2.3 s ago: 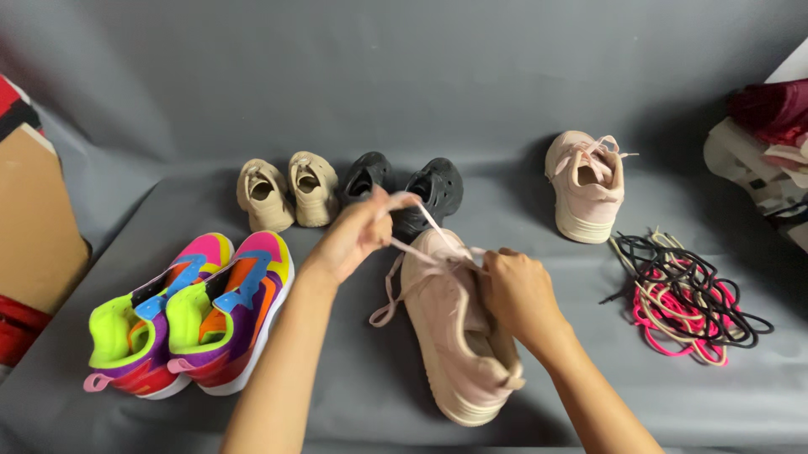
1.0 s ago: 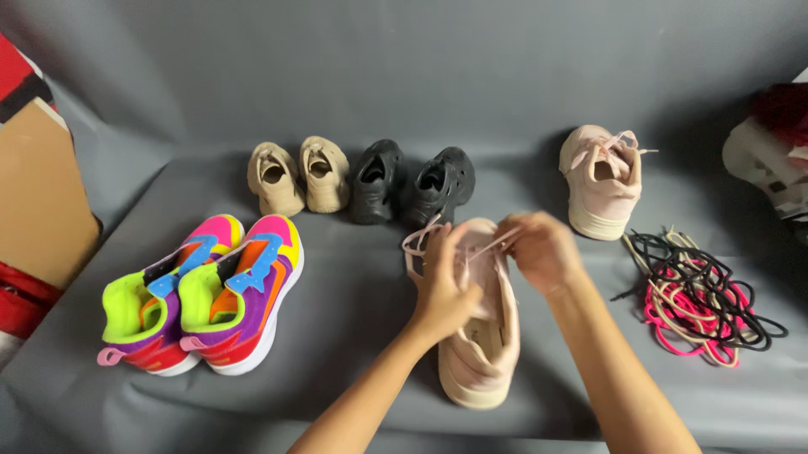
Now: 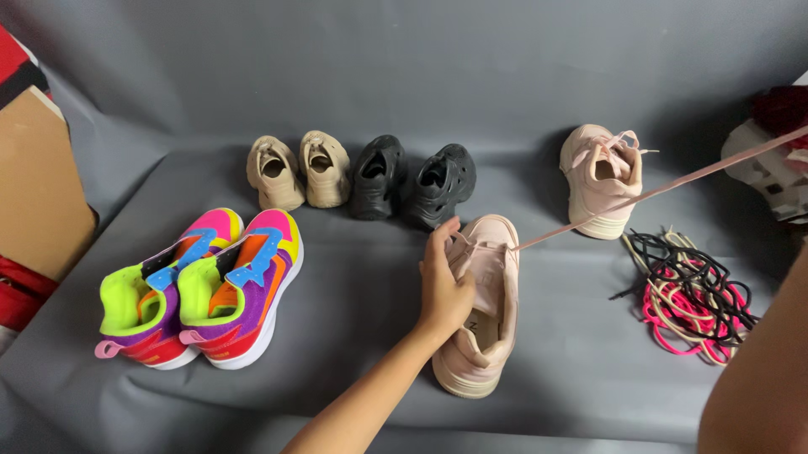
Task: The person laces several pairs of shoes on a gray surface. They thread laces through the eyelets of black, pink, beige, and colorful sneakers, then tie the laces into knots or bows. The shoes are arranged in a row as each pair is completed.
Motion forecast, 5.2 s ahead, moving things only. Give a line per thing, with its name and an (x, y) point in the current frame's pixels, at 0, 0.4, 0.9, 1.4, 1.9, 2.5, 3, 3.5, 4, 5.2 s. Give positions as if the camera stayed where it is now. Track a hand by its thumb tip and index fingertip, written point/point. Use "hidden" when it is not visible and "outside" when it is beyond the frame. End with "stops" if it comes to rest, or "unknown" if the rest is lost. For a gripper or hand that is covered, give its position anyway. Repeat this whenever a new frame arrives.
pale pink sneaker: (478, 308) (478, 313) (476, 310) (458, 298) (348, 305) (343, 299) stops
pale pink sneaker: (602, 182) (602, 182) (602, 182) (602, 182) (602, 182) (602, 182) (602, 182) (602, 182) (566, 248) (535, 317)
pale pink flat shoelace: (631, 202) (523, 274) (671, 209) (567, 313) (556, 326) (586, 248) (712, 252) (750, 300) stops
pale pink flat shoelace: (607, 144) (607, 144) (607, 144) (607, 144) (607, 144) (607, 144) (607, 144) (607, 144) (607, 144) (512, 259)
left hand: (463, 274)/(454, 223) (463, 278)/(457, 227) (463, 276)/(456, 227) (425, 254)/(430, 241) (323, 261)/(333, 248) (581, 255)/(587, 263) (654, 261)/(659, 241) (598, 277)/(602, 258) (513, 229)/(513, 203) (536, 253)/(541, 247)
right hand: (779, 71)/(759, 75) (518, 260)/(513, 262) (684, 121)/(671, 124) (502, 241)/(504, 243) (484, 247)/(485, 247) (592, 168)/(574, 187) (758, 240)/(740, 218) (621, 209)/(650, 164) (533, 282)/(545, 267) (549, 257)/(549, 277)

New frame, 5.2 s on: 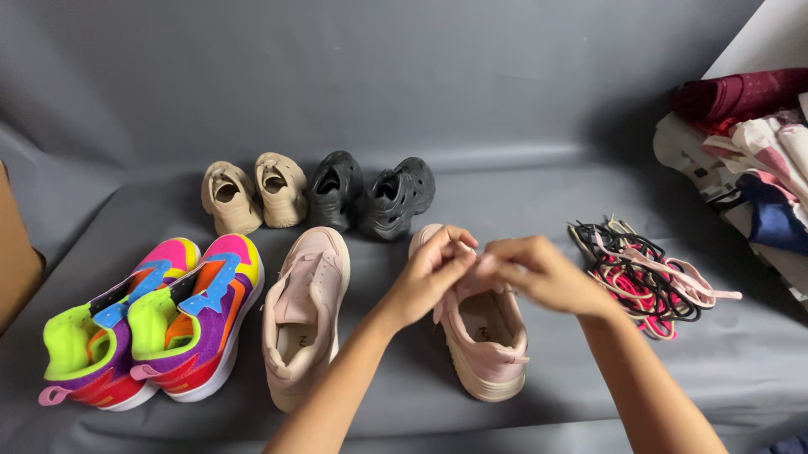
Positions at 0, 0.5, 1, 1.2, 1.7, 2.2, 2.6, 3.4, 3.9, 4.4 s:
pale pink sneaker: (476, 318) (476, 321) (470, 319) (466, 317) (459, 323) (460, 327) (463, 324) stops
pale pink flat shoelace: (470, 262) (477, 283) (466, 276) (434, 280) (489, 269) (461, 271) (470, 274) (456, 266) (438, 278) (413, 284)
left hand: (471, 256)/(477, 250) (488, 298)/(479, 276) (457, 272)/(460, 276) (382, 252)/(378, 234) (444, 327)/(441, 289) (457, 324)/(445, 257) (458, 321)/(442, 257) (430, 263)/(446, 251) (406, 235)/(415, 251) (370, 228)/(367, 234)
right hand: (483, 259)/(487, 278) (501, 263)/(488, 263) (501, 293)/(493, 271) (488, 286)/(477, 264) (550, 235)/(547, 232) (478, 281)/(475, 278) (468, 305)/(452, 283) (469, 266)/(459, 235) (479, 290)/(472, 261) (467, 296)/(457, 280)

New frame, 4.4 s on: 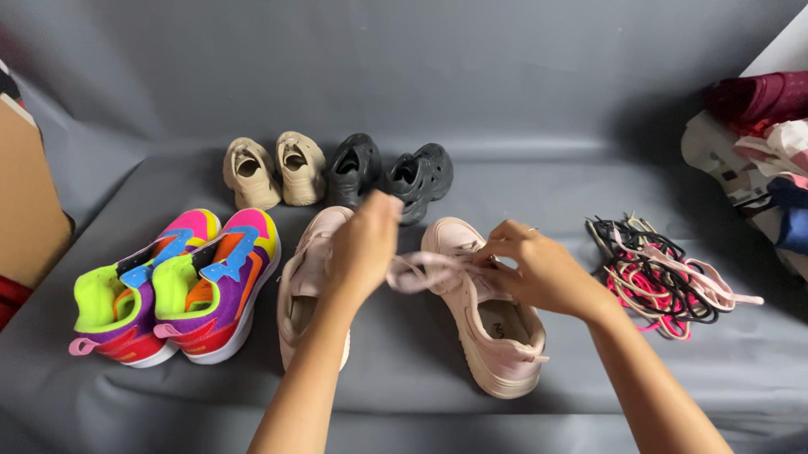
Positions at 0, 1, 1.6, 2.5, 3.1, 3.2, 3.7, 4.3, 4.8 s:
pale pink sneaker: (487, 309) (469, 312) (476, 318) (473, 314) (485, 313) (487, 312) (483, 314) (451, 311) (484, 306)
pale pink flat shoelace: (429, 267) (482, 250) (477, 261) (460, 259) (514, 264) (516, 265) (474, 256) (437, 237) (452, 260)
left hand: (394, 205)/(391, 211) (431, 276)/(423, 234) (457, 282)/(439, 240) (456, 283)/(444, 242) (488, 279)/(492, 261) (494, 271)/(493, 254) (480, 219)/(493, 239) (409, 194)/(433, 194) (416, 232)/(396, 189)
right hand: (489, 278)/(480, 262) (580, 208)/(568, 236) (506, 265)/(502, 243) (477, 298)/(468, 278) (509, 284)/(511, 252) (513, 285)/(510, 246) (510, 279)/(504, 243) (482, 267)/(482, 245) (507, 268)/(507, 252)

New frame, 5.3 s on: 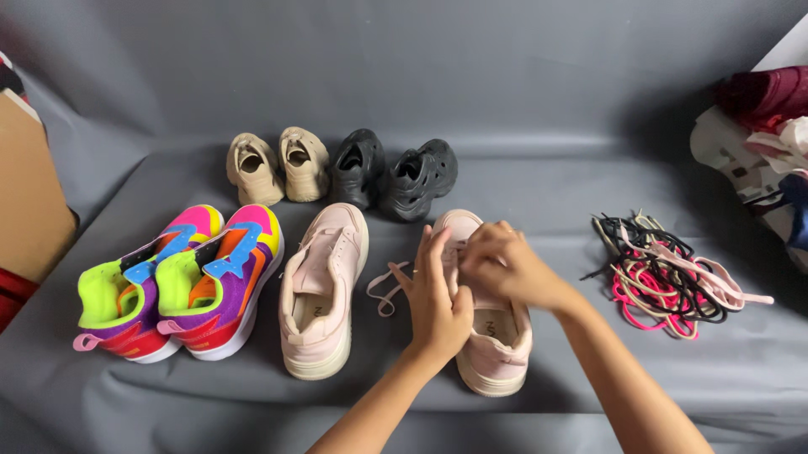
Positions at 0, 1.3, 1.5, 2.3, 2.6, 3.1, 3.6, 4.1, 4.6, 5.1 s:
pale pink sneaker: (486, 306) (493, 317) (494, 314) (494, 320) (489, 321) (485, 321) (485, 320) (488, 324) (491, 316) (494, 309)
pale pink flat shoelace: (452, 256) (495, 258) (429, 284) (469, 260) (462, 247) (446, 238) (458, 251) (493, 257) (506, 256) (526, 254)
left hand: (459, 285)/(444, 231) (483, 281)/(487, 241) (503, 267)/(511, 241) (484, 233)/(494, 246) (437, 208)/(467, 217) (393, 177)/(414, 218) (467, 282)/(437, 219) (473, 273)/(461, 237) (496, 284)/(492, 249) (478, 267)/(480, 248)
right hand: (482, 266)/(474, 261) (525, 266)/(534, 244) (526, 270)/(530, 241) (511, 272)/(522, 274) (514, 267)/(526, 276) (506, 266)/(517, 275) (491, 273)/(483, 259) (534, 229)/(522, 235) (510, 263)/(517, 259) (552, 220)/(558, 206)

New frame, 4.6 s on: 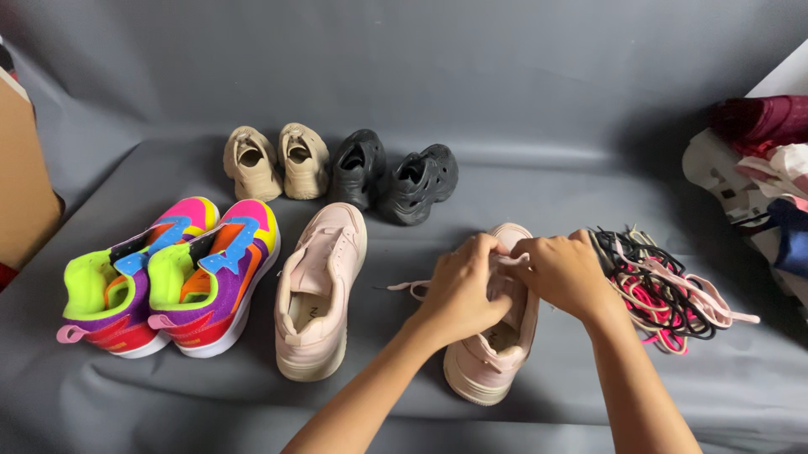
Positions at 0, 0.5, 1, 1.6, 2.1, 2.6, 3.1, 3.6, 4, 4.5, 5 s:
pale pink sneaker: (492, 318) (494, 312) (496, 311) (497, 313) (491, 314) (497, 310) (499, 311) (505, 304) stops
pale pink flat shoelace: (508, 260) (528, 259) (531, 246) (515, 253) (499, 243) (610, 215) (530, 257) (537, 227) (575, 250) (623, 169) (526, 163)
left hand: (498, 287)/(496, 252) (480, 270)/(482, 251) (477, 278)/(479, 254) (478, 282)/(479, 253) (473, 281)/(468, 237) (480, 287)/(477, 236) (481, 282)/(481, 237) (487, 294)/(485, 237) (471, 271)/(461, 229) (487, 280)/(485, 240) (523, 239)/(522, 238)
right hand: (511, 267)/(517, 263) (555, 226)/(561, 213) (580, 239)/(573, 238) (517, 255)/(521, 246) (508, 248)/(503, 256) (730, 129)/(742, 132) (517, 256)/(528, 249) (538, 183)/(548, 185) (605, 244)/(613, 236) (675, 58)/(673, 70) (536, 76)/(528, 89)

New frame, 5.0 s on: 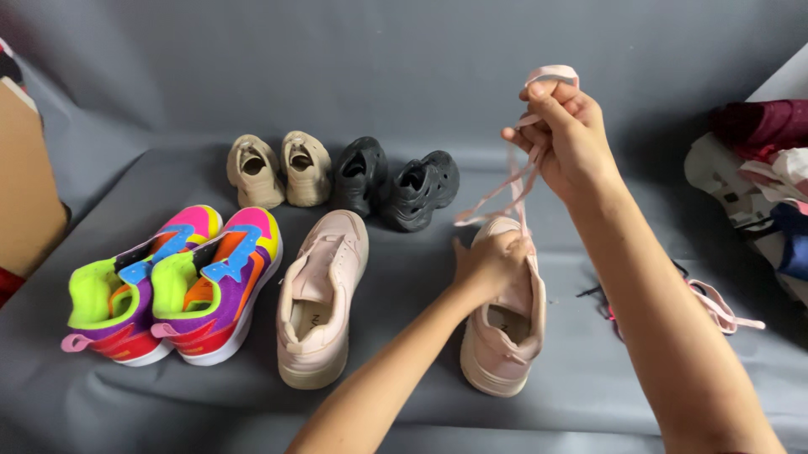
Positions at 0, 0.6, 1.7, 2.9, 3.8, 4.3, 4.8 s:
pale pink sneaker: (321, 299) (321, 299) (436, 288) (413, 270) (478, 180) (466, 196) (450, 193)
pale pink sneaker: (502, 308) (504, 309) (525, 296) (551, 234) (548, 245) (528, 205) (502, 200)
pale pink flat shoelace: (526, 170) (639, 253) (656, 289) stops
black perforated shoe: (419, 190) (419, 190) (419, 190) (438, 167) (400, 177) stops
left hand: (526, 244)/(525, 244) (537, 284)/(543, 250) (444, 312)/(425, 305) (428, 306)/(412, 299) (498, 202)/(484, 196) (479, 209)/(458, 176) (384, 196)/(360, 158)
right hand: (537, 84)/(529, 97) (673, 203)/(677, 200) (549, 354)/(541, 312) (446, 176)/(458, 159) (534, 268)/(556, 252) (514, 215)/(517, 209) (429, 249)/(439, 197)

